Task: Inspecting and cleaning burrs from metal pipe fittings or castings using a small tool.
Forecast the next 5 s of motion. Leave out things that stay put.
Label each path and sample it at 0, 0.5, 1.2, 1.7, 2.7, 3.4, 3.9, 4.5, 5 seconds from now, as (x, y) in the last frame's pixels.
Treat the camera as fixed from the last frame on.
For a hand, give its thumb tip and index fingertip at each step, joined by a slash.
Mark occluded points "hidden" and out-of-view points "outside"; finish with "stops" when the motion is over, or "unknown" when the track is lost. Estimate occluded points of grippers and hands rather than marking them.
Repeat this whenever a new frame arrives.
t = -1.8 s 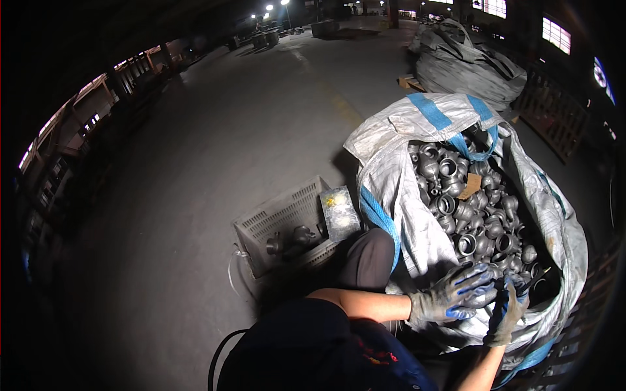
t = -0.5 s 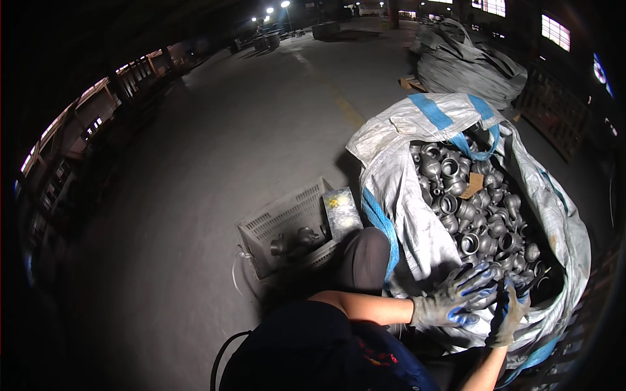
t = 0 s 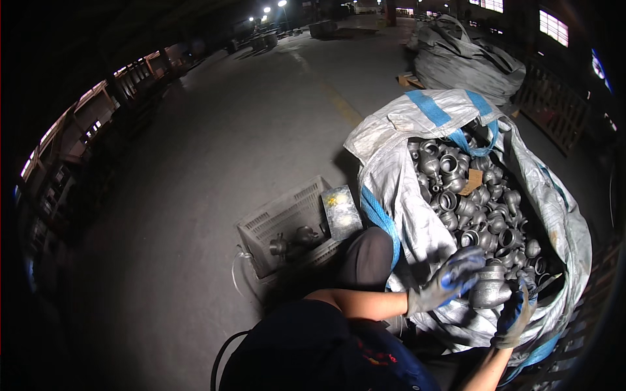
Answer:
silver metal pipe fitting casting: (488, 288) (484, 277) (474, 263) (477, 267) (474, 270) hidden (501, 325) (475, 297) (477, 276)
thin metal deburring tool: (543, 283) (538, 282) (521, 279) (522, 281) (523, 279) hidden (564, 307) (530, 297) (480, 311)
left hand: (473, 285)/(481, 263) (462, 262)/(468, 256) (448, 244)/(456, 237) (463, 255)/(465, 245) (459, 241)/(462, 244) (470, 241)/(476, 244) (501, 309)/(515, 300) (474, 280)/(483, 285) (468, 271)/(477, 266)
right hand: (513, 297)/(521, 282) (508, 287)/(520, 275) (498, 280)/(501, 271) (500, 279)/(499, 278) (503, 282)/(501, 277) unknown

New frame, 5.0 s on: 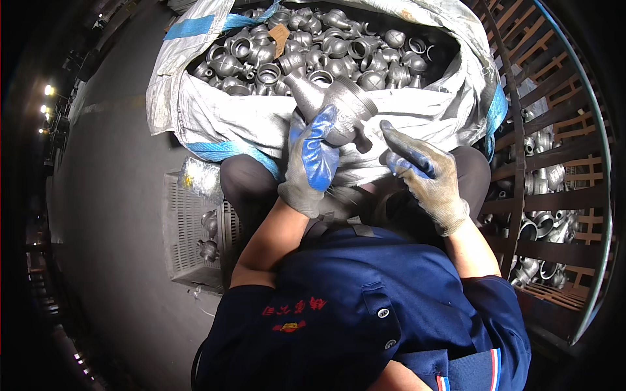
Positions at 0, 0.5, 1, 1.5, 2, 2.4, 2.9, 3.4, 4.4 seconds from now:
silver metal pipe fitting casting: (339, 109) (337, 108) (335, 108) (339, 111) (337, 109) (335, 111) (337, 109) (340, 111) (353, 114)
thin metal deburring tool: (381, 137) (368, 127) (361, 129) (370, 131) (362, 121) (362, 128) (365, 125) (372, 121) (418, 108)
left hand: (322, 116)/(331, 100) (321, 115)/(328, 98) (327, 116)/(321, 98) (331, 126)/(328, 107) (328, 115)/(329, 97) (326, 118)/(320, 98) (328, 116)/(325, 97) (330, 121)/(325, 98) (343, 123)/(339, 99)
right hand: (395, 160)/(390, 134) (383, 155)/(382, 127) (387, 158)/(372, 132) (392, 140)/(374, 138) (386, 154)/(379, 124) (390, 159)/(381, 135) (387, 156)/(382, 133) (398, 154)/(382, 130) (402, 126)/(410, 100)

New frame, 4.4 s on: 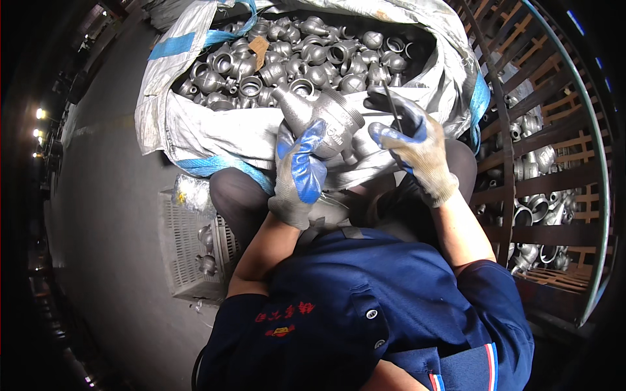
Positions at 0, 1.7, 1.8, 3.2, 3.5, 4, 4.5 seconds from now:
silver metal pipe fitting casting: (328, 119) (339, 122) (338, 122) (367, 173) (374, 157) (376, 155) (382, 144)
thin metal deburring tool: (392, 106) (381, 117) (380, 123) (376, 106) (391, 103) (414, 105) (420, 106)
left hand: (318, 129)/(314, 106) (337, 140)/(324, 116) (330, 138)/(325, 115) (339, 153)/(358, 135) (354, 146)/(362, 130) (368, 167)/(362, 125) (325, 122)/(337, 116)
right hand: (377, 125)/(384, 99) (356, 146)/(360, 126) (357, 145)/(361, 126) (363, 130)/(363, 127) (379, 110)/(379, 108) (388, 111)/(384, 113) (407, 108)/(399, 107)

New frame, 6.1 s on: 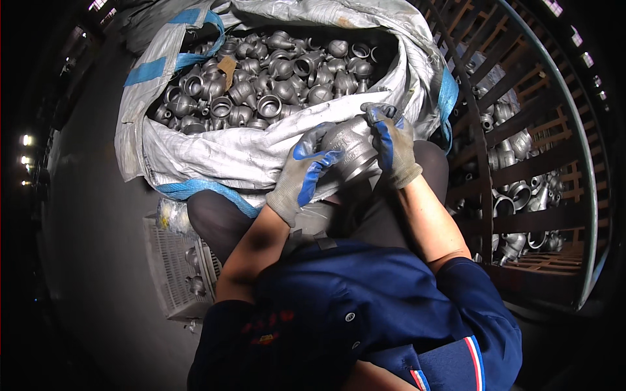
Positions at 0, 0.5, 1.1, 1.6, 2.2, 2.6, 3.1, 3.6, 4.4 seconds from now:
silver metal pipe fitting casting: (349, 147) (346, 151) (338, 158) (295, 141) (301, 146) (287, 148) stops
thin metal deburring tool: (400, 109) (395, 112) (384, 107) (345, 144) (340, 131) (329, 135) (317, 147) stops
left hand: (338, 150)/(338, 130) (336, 157)/(335, 134) (335, 170)/(330, 131) (303, 163)/(278, 116) (299, 176)/(274, 123) (287, 173)/(274, 136) (289, 177)/(260, 136) (293, 173)/(266, 138) (294, 171)/(268, 138)
right hand: (373, 110)/(369, 112) (367, 116)/(364, 115) (358, 121)/(356, 99) (361, 161)/(351, 139) (335, 159)/(330, 148) (350, 166)/(340, 132) (341, 175)/(334, 144) (351, 181)/(328, 146) (347, 174)/(334, 148)

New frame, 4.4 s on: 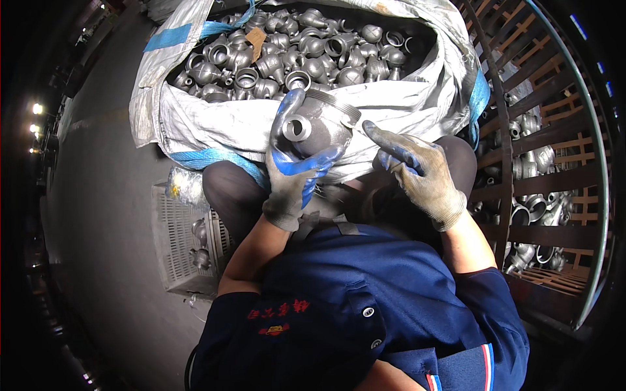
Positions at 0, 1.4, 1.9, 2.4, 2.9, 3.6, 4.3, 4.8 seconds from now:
silver metal pipe fitting casting: (321, 124) (326, 128) (323, 123) (323, 125) (322, 126) (322, 126) (338, 135) (342, 136)
thin metal deburring tool: (357, 128) (369, 139) (367, 129) (367, 134) (369, 137) (362, 133) (394, 113) (385, 117)
left hand: (330, 150)/(304, 112) (346, 160)/(311, 103) (336, 154)/(305, 103) (338, 154)/(305, 104) (332, 155)/(308, 111) (331, 153)/(307, 111) (357, 169)/(330, 110) (361, 171)/(330, 109)
right hand: (385, 160)/(375, 132) (392, 154)/(379, 131) (394, 158)/(380, 129) (390, 159)/(376, 130) (391, 157)/(380, 139) (389, 153)/(379, 134) (371, 143)/(372, 130) (368, 143)/(367, 132)

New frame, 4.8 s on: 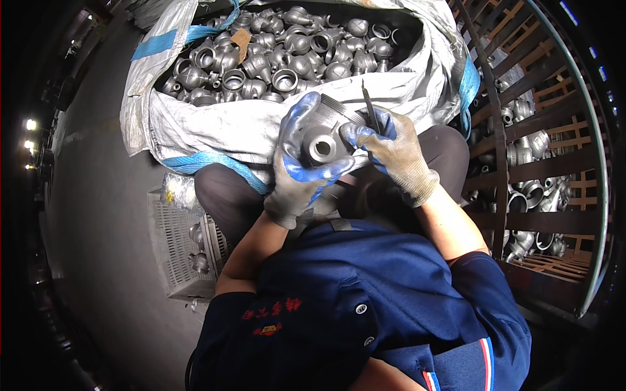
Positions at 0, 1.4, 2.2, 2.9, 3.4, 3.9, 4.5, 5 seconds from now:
silver metal pipe fitting casting: (328, 132) (320, 128) (312, 120) (316, 124) (317, 124) (316, 123) stops
thin metal deburring tool: (371, 109) (383, 102) (349, 130) (360, 147) (357, 150) (367, 139) (355, 133) (358, 143)
left hand: (349, 166)/(313, 105) (328, 156)/(299, 110) (319, 154)/(288, 112) (333, 158)/(293, 102) (336, 160)/(295, 101) (331, 157)/(296, 101) (326, 155)/(297, 112) (329, 155)/(292, 105)
right hand: (354, 137)/(353, 126) (371, 129)/(366, 102) (377, 160)/(364, 129) (388, 160)/(371, 151) (391, 155)/(371, 158) (391, 155)/(378, 136) (393, 163)/(374, 135) (385, 163)/(370, 141)

